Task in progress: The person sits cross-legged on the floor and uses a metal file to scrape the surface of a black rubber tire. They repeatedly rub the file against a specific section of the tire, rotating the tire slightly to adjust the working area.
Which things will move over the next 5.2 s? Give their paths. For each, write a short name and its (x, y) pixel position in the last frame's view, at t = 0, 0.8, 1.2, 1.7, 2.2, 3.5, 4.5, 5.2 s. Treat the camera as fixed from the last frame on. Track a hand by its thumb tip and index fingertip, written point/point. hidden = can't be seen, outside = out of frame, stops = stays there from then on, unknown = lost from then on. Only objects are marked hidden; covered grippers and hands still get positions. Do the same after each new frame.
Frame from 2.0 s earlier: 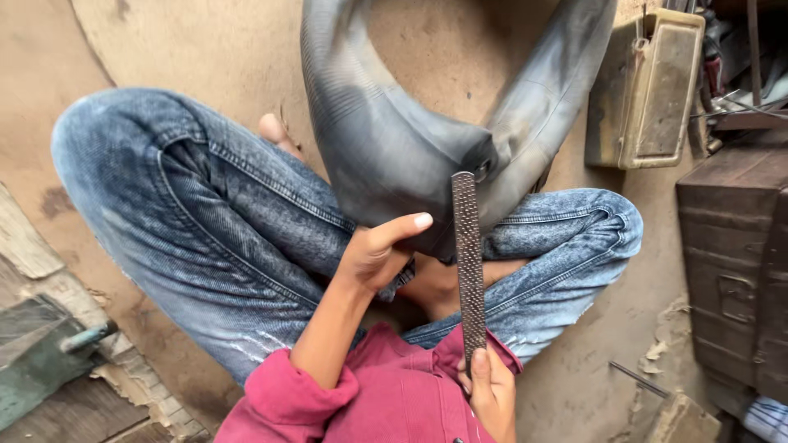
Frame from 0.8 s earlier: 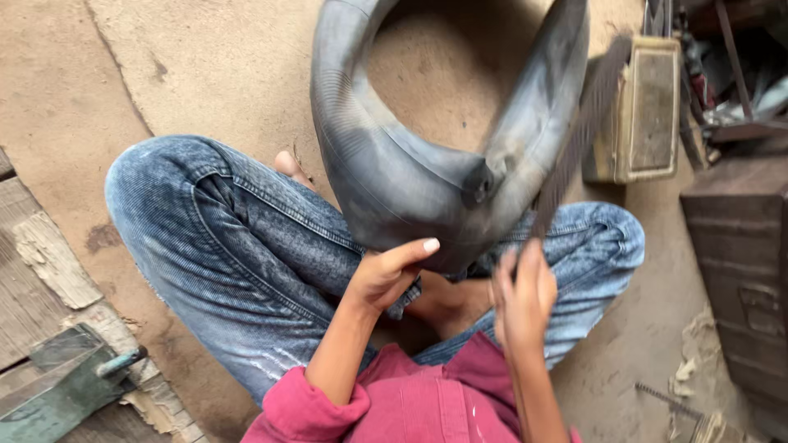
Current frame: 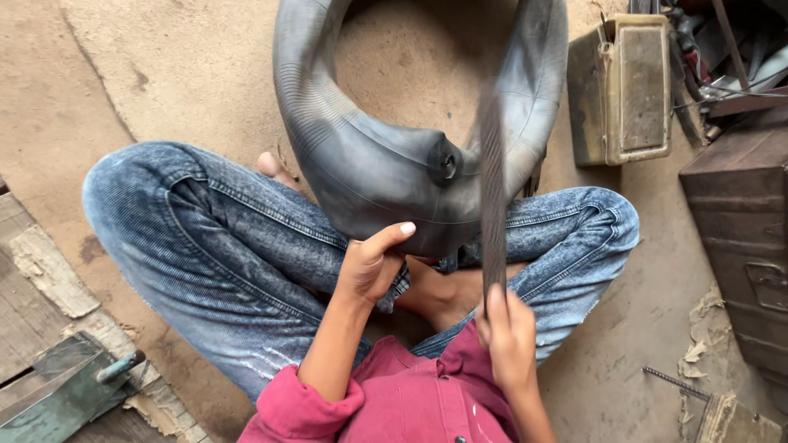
black rubber inner tube: (388, 178) (390, 181) (396, 186) (418, 213) (385, 172) (410, 212) (422, 198) (402, 189)
long metal rasp file: (492, 197) (450, 216) (507, 186) (492, 160) (474, 171) (453, 56) (412, 47) (398, 48)
left hand: (408, 231)/(404, 197) (416, 239)/(413, 206) (417, 241)/(411, 206) (446, 256)/(450, 236) (359, 192)/(383, 169) (403, 276)/(406, 262) (402, 177)/(416, 164) (411, 205)/(424, 192)
right hand: (496, 290)/(484, 317) (470, 288)/(463, 314) (512, 279)/(492, 311) (493, 232)/(484, 252) (471, 241)/(468, 257) (461, 169)/(468, 165) (440, 155)/(436, 135) (454, 125)/(443, 151)

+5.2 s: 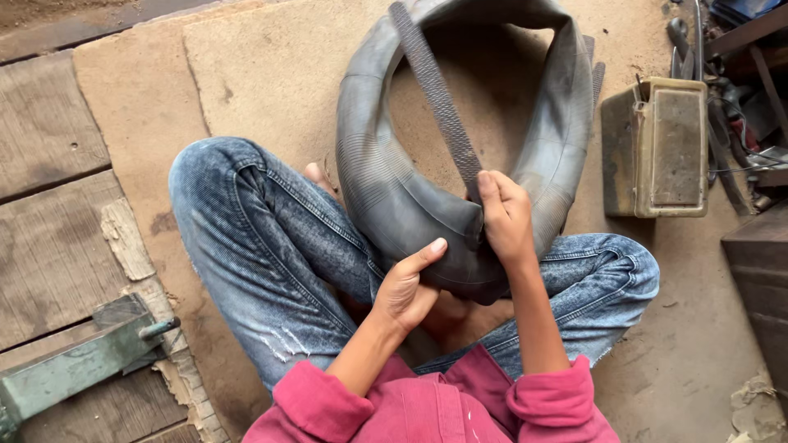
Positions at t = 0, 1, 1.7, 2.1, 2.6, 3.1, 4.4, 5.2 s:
black rubber inner tube: (431, 228) (448, 232) (475, 254) (460, 251) stops
long metal rasp file: (440, 108) (519, 208) (589, 196) (491, 236) (489, 263) (501, 190) (490, 210) (491, 307)
left hand: (438, 243)/(451, 234) (473, 308)/(447, 282) (480, 222)/(486, 213) (476, 215)/(483, 206) (473, 203)/(474, 208) (464, 200)/(464, 204) (465, 203)/(465, 206) (462, 207)/(465, 207)
right hand: (483, 175)/(472, 197) (518, 302)/(513, 314) (559, 282)/(544, 299) (482, 323)/(473, 336) (485, 348)/(473, 367) (495, 277)/(482, 301) (489, 288)/(479, 311) (493, 387)/(481, 412)

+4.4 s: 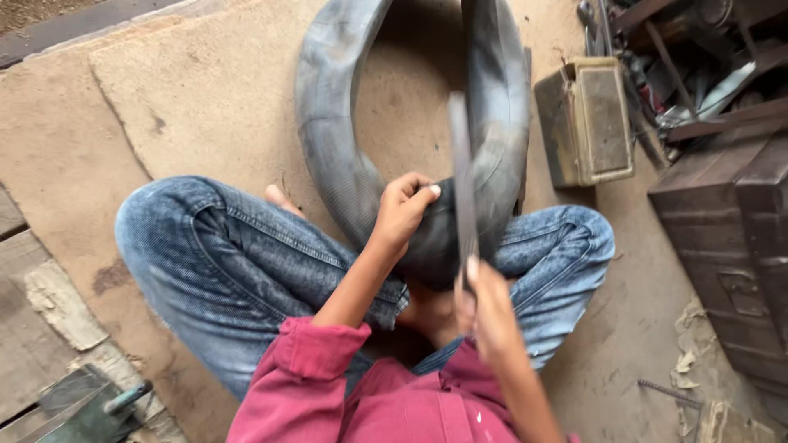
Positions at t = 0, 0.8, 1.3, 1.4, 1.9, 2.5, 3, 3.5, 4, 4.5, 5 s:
long metal rasp file: (464, 191) (475, 281) (470, 251) (471, 280) (456, 212) (465, 232) (457, 173) (466, 159) (461, 230) (465, 258) (464, 266)
left hand: (436, 186)/(437, 189) (434, 190)/(436, 189) (445, 198)/(439, 198) (443, 198)/(433, 200) (437, 196)/(433, 199) (440, 188)/(433, 194) (441, 187)/(437, 193) (442, 197)/(435, 203) stops
right hand: (475, 267)/(470, 290) (490, 355)/(483, 380) (489, 332)/(480, 349) (481, 348)/(469, 356) (473, 284)/(464, 303) (483, 303)/(476, 324) (480, 242)/(476, 268) (483, 219)/(477, 244) (467, 315)/(480, 275) (478, 337)/(482, 303) (470, 336)/(478, 301)

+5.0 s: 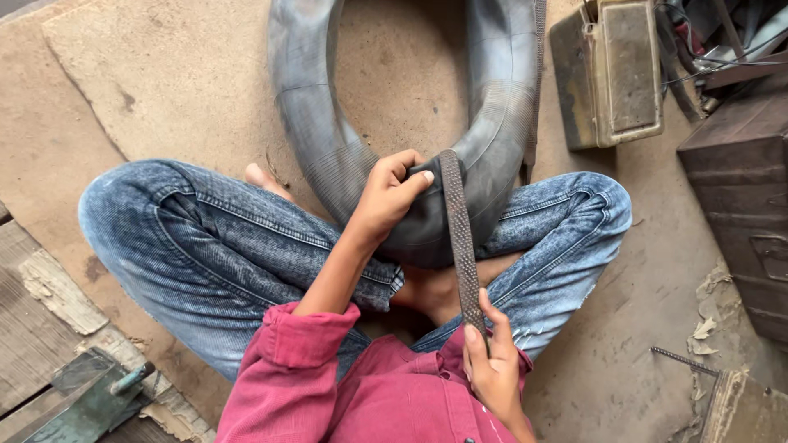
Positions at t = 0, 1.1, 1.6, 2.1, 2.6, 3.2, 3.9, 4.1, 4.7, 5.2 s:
black rubber inner tube: (425, 228) (427, 225) (430, 232) (432, 223) (445, 222) (437, 227) (447, 228) (438, 230) (438, 236) (435, 238)
long metal rasp file: (463, 246) (459, 246) (461, 234) (469, 186) (473, 127) (455, 132) (481, 193) (473, 242) (462, 211) (469, 224)
left hand: (427, 176)/(425, 182) (431, 166)/(427, 166) (431, 171)/(426, 171) (444, 163)/(435, 166) (450, 159)/(445, 176) (447, 166)/(446, 172) (443, 166)/(442, 163) (439, 171)/(439, 162) (442, 174)/(443, 162) (440, 179)/(439, 170)
right hand: (467, 320)/(478, 282) (463, 324)/(480, 284) (465, 295)/(475, 252) (477, 264)/(487, 222) (482, 194)/(489, 161) (466, 201)/(470, 167) (495, 258)/(493, 220) (485, 311)/(494, 268) (471, 291)/(480, 247) (474, 308)/(483, 261)

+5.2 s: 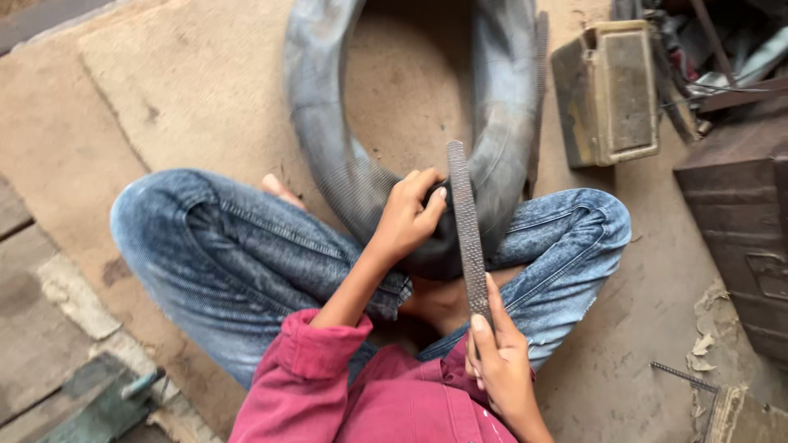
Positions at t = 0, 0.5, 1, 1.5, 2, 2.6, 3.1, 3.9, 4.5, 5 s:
long metal rasp file: (469, 236) (465, 195) (465, 153) (463, 150) (474, 242) (464, 217) (467, 253) (452, 150) (442, 138) (484, 271)
left hand: (442, 193)/(440, 185) (445, 188)/(444, 180) (450, 193)/(446, 186) (448, 193)/(443, 187) (448, 193)/(444, 192) (446, 212)/(457, 192) (444, 217)/(448, 190) (448, 213)/(457, 188) (448, 205)/(455, 185) (444, 207)/(450, 191)
right hand: (474, 316)/(483, 272) (481, 265)/(478, 226) (479, 205)/(476, 174) (477, 198)/(473, 168) (470, 310)/(488, 271) (469, 292)/(478, 253) (485, 328)/(493, 287) (467, 227)/(472, 193) (459, 222)/(471, 183) (498, 346)/(511, 310)

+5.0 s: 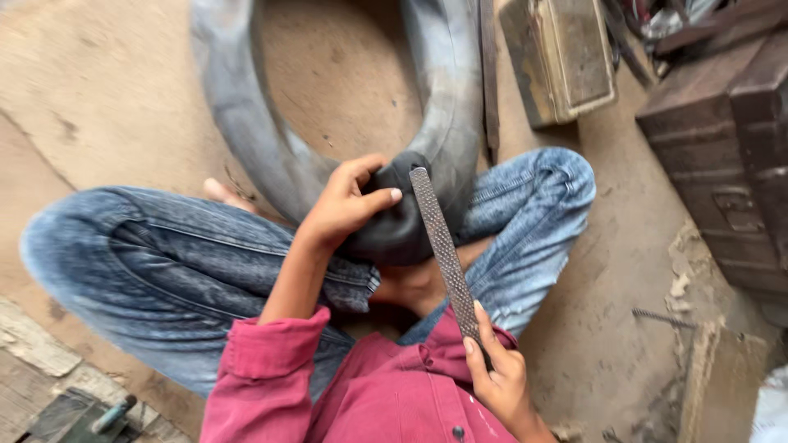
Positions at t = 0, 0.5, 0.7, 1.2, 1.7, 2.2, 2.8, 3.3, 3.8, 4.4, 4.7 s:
black rubber inner tube: (394, 231) (400, 228) (398, 230) (400, 238) (391, 236) (391, 236) (408, 244) (398, 241) (398, 239) (411, 243) (398, 243)
long metal rasp file: (446, 258) (439, 169) (446, 240) (424, 192) (381, 125) (392, 136) (438, 201) (443, 250) (431, 224) (445, 218) (394, 152)
left hand: (398, 198)/(402, 181) (395, 201)/(399, 182) (399, 198)/(397, 182) (400, 200)/(397, 174) (394, 192)/(398, 170) (393, 194)/(400, 174) (408, 203)/(419, 181) (403, 199)/(404, 187) (404, 196)/(402, 188) (408, 209)/(406, 197) (403, 203)/(414, 173)
right hand: (467, 332)/(476, 295) (457, 258)/(467, 221) (469, 318)/(475, 285) (451, 276)/(455, 239) (415, 206)/(419, 169) (426, 211)/(433, 177) (463, 282)/(468, 246) (462, 320)/(471, 281) (448, 302)/(459, 263) (464, 298)/(472, 264) (425, 236)/(429, 198)

